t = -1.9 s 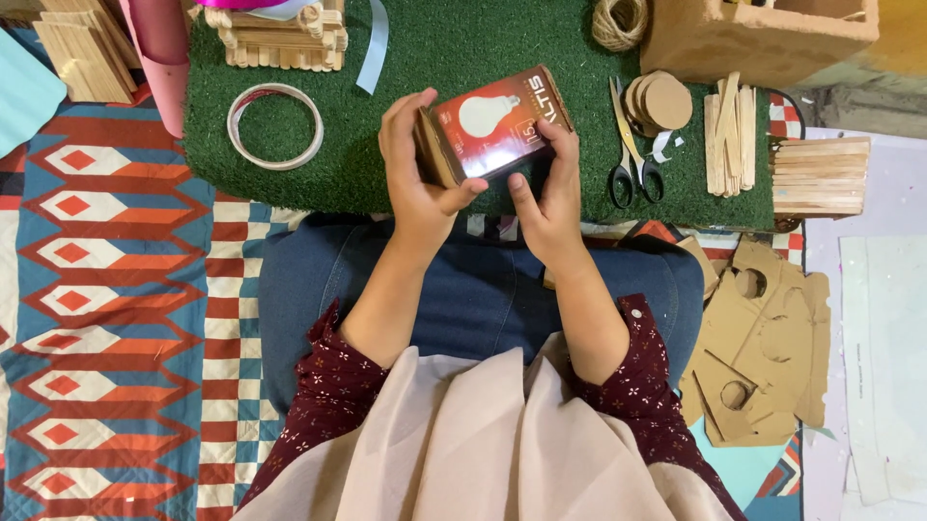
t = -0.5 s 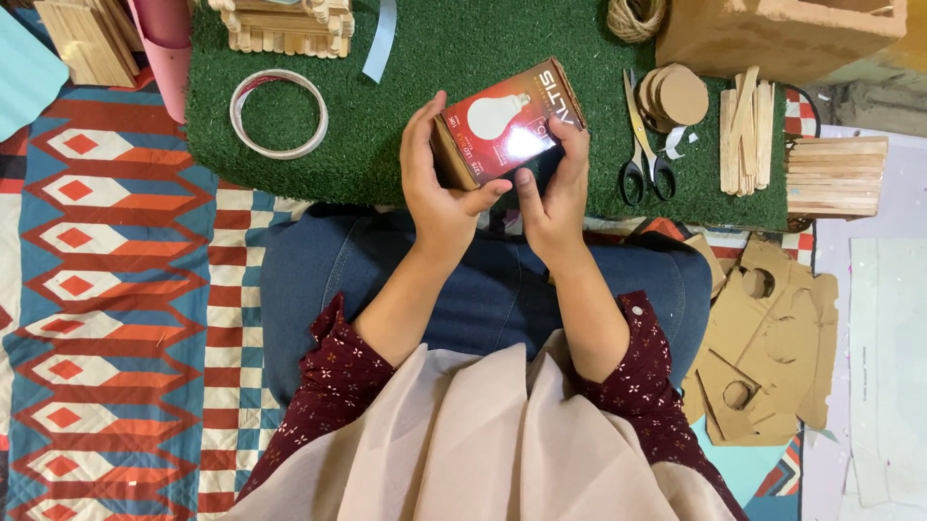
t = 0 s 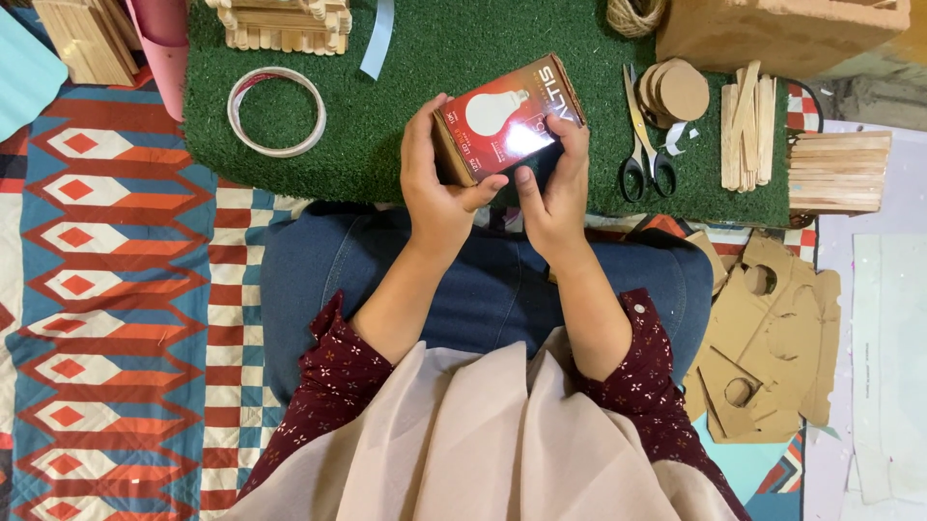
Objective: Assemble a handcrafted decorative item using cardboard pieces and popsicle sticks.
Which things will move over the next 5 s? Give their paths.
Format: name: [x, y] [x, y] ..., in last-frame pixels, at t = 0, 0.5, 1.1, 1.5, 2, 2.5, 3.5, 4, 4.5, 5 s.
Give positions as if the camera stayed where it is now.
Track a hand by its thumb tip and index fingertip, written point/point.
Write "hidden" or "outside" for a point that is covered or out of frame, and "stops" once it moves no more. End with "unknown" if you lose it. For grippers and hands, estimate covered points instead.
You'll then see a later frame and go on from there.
red light bulb box: [510, 120] [509, 120] [520, 114] [518, 115] [516, 107] [505, 40] [491, 18] stops
cardboard square: [445, 152] [445, 150] [465, 148] [457, 148] [456, 154] [464, 152] [539, 145] [543, 144] [548, 152] [551, 151]
left hand: [505, 180]/[439, 99] [503, 178]/[441, 101] [510, 179]/[448, 89] [509, 187]/[445, 95] [514, 184]/[431, 109] [512, 176]/[452, 104] [512, 160]/[471, 104] [533, 194]/[548, 145] [540, 182]/[546, 154] [545, 183]/[549, 154]
right hand: [525, 167]/[550, 121] [523, 167]/[550, 123] [534, 161]/[564, 114] [532, 160]/[562, 114] [520, 159]/[549, 98] [525, 143]/[516, 71] [554, 145]/[566, 126] [521, 201]/[543, 146] [758, 156]/[771, 152] [746, 169]/[747, 176]

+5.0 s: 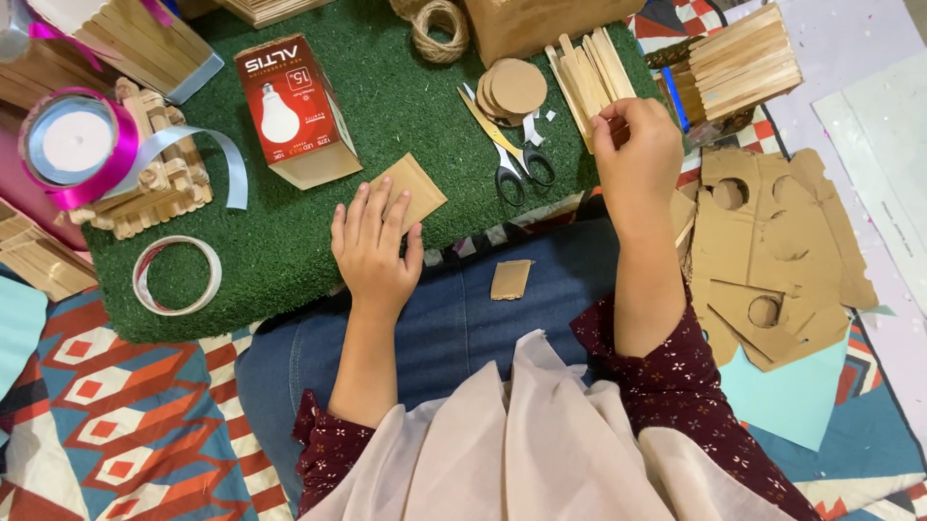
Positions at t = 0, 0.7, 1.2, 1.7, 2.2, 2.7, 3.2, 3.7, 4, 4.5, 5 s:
cardboard square: [407, 192] [396, 190] [401, 184] [399, 192] [413, 209] [406, 213] [399, 210] [403, 213] [403, 215] [386, 221] [386, 221]
popsicle stick: hidden hidden hidden outside [435, 177] [436, 204] [432, 205] [432, 212] [437, 218] [403, 199] [402, 196]
left hand: [415, 222]/[409, 195] [409, 217]/[394, 190] [414, 212]/[403, 195] [415, 220]/[400, 196] [426, 237]/[401, 191] [421, 240]/[412, 189] [421, 236]/[424, 196] [425, 235]/[422, 201] [427, 235]/[424, 202] [407, 224]/[386, 198] [411, 236]/[388, 200]
right hand: [601, 120]/[604, 126] outside outside outside [479, 219]/[489, 226] [469, 241]/[473, 252] [458, 247]/[464, 253] [462, 248]/[464, 256] [467, 249]/[466, 233] [448, 217]/[440, 207] [427, 198]/[427, 192]

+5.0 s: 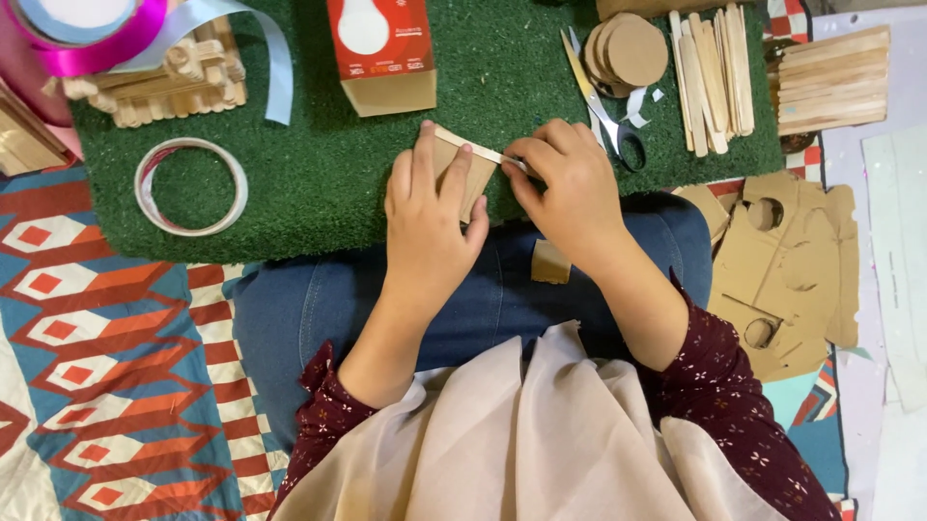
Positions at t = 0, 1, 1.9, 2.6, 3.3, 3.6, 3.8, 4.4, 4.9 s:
cardboard square: [456, 175] [456, 176] [462, 173] [461, 159] [453, 159] stops
teal pencil: hidden hidden hidden hidden [600, 83] [581, 95] [574, 100] [565, 105] [557, 107]
left hand: [480, 198]/[465, 152] [484, 200]/[466, 148] [475, 193]/[459, 145] [482, 184]/[483, 143] stops
right hand: [506, 159]/[510, 152] [504, 154]/[488, 153] outside unknown

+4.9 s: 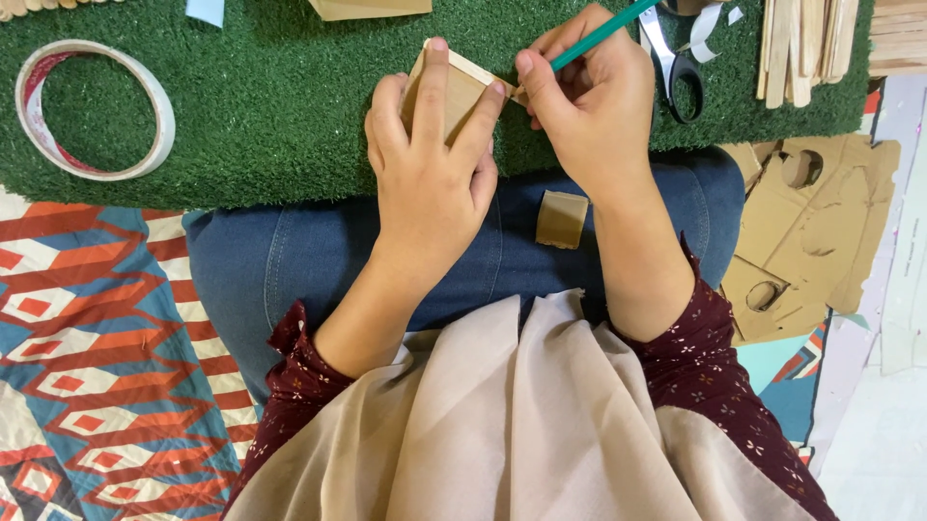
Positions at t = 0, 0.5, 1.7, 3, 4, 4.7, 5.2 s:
cardboard square: [449, 93] [450, 92] [456, 117] [407, 101] stops
popsicle stick: [487, 78] [488, 78] [492, 94] [367, 137] [406, 144] [366, 200] [413, 214]
teal pencil: [591, 41] [604, 39] [566, 189] [487, 114] [419, 127] stops
black-handled scissors: [662, 49] [662, 49] [662, 49] [662, 49] [644, 99] [474, 272] [435, 264]
left hand: [474, 141]/[495, 85] [473, 140]/[495, 85] [472, 151]/[483, 75] [330, 143]/[334, 140] [381, 146]/[379, 152] [347, 204]/[338, 219] [400, 215]/[383, 227]
right hand: [523, 49]/[548, 65] [531, 42]/[555, 62] [556, 124]/[553, 123] [509, 68]/[546, 64] [663, 167]/[660, 106] [439, 294]/[450, 241] [415, 350]/[427, 270]

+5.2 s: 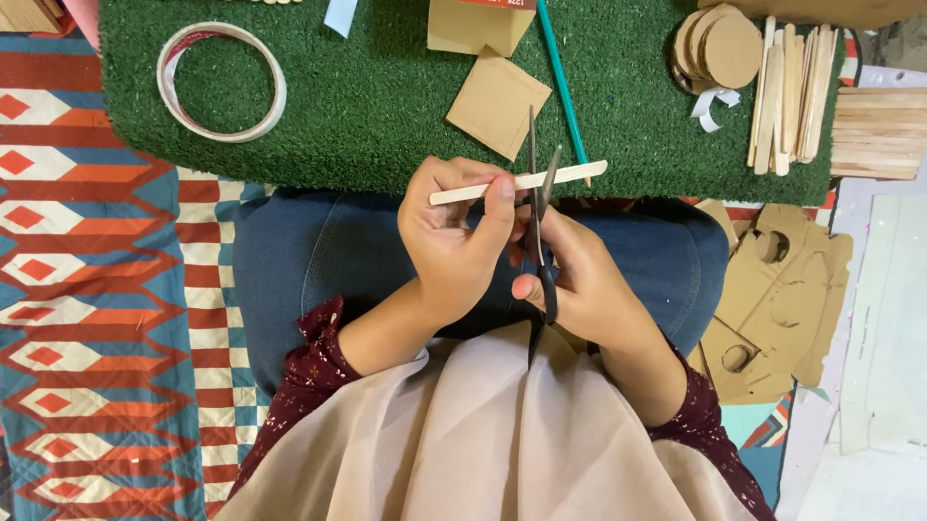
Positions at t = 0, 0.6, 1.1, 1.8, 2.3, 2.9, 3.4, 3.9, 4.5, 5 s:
cardboard square: [498, 104] [498, 104] [498, 104] [498, 104] [498, 104] [502, 116] [507, 146] [508, 147] [514, 140] [509, 159]
popsicle stick: [516, 182] [521, 186] [521, 184] [469, 141] [490, 143] [538, 97] [524, 112] [524, 111] [532, 111] [528, 128]
black-handled scissors: [537, 220] [544, 219] [543, 219] [657, 138] [645, 117] [651, 103] stops
left hand: [506, 182]/[485, 192] [510, 183]/[489, 192] [514, 183]/[495, 191] [474, 137]/[483, 134] [494, 141]/[490, 132] [536, 161]/[473, 88] [531, 186]/[487, 106] [531, 188]/[503, 102] [515, 191]/[515, 102] [526, 160]/[495, 90]
right hand: [505, 295]/[504, 243] [509, 284]/[511, 245] [506, 264]/[523, 246] [621, 174]/[678, 155] [635, 158]/[650, 127] [560, 109]/[560, 100] [541, 129]/[540, 116] [541, 123]/[536, 116] [555, 129]/[547, 121] [550, 149]/[549, 140]

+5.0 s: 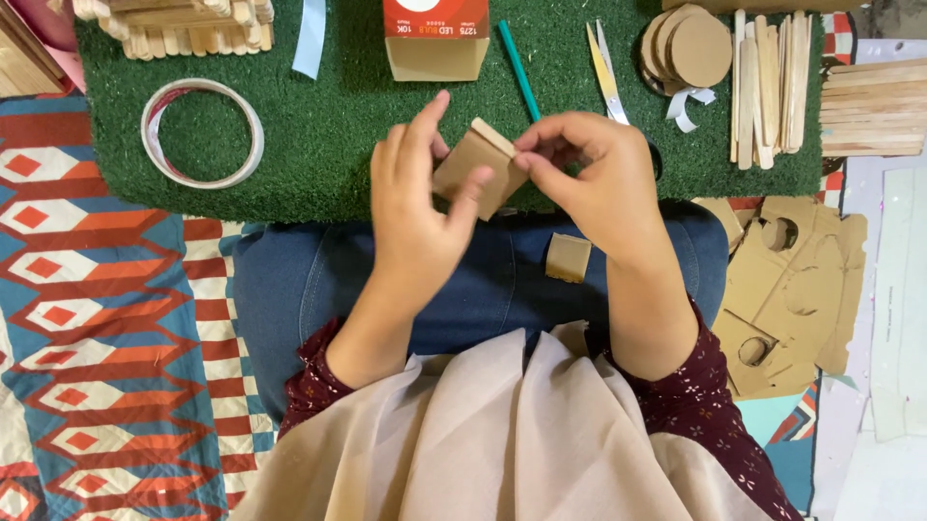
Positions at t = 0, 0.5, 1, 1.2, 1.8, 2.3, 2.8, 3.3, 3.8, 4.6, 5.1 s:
cardboard square: [481, 171] [466, 195] [465, 182] [467, 180] [460, 192] [458, 169] [432, 139] [434, 135] [450, 141] [441, 128] [441, 128]
popsicle stick: [495, 139] [484, 166] [477, 154] [479, 155] [474, 161] [496, 130] [527, 117] [522, 125] stops
left hand: [492, 172]/[456, 106] [463, 155]/[465, 144] [445, 144]/[444, 137] [449, 145]/[446, 138] [445, 145]/[435, 125] [463, 150]/[427, 99] [454, 171]/[407, 82] [436, 178]/[426, 86] [453, 185]/[447, 96] [535, 202]/[553, 169] [536, 184]/[550, 165]
right hand: [520, 158]/[518, 149] [505, 178]/[506, 170] [514, 170]/[517, 164] [515, 167]/[518, 163] [508, 182]/[505, 173] [519, 162]/[520, 160] [555, 137]/[558, 151] [562, 140]/[567, 138] [530, 156]/[545, 149] outside unknown

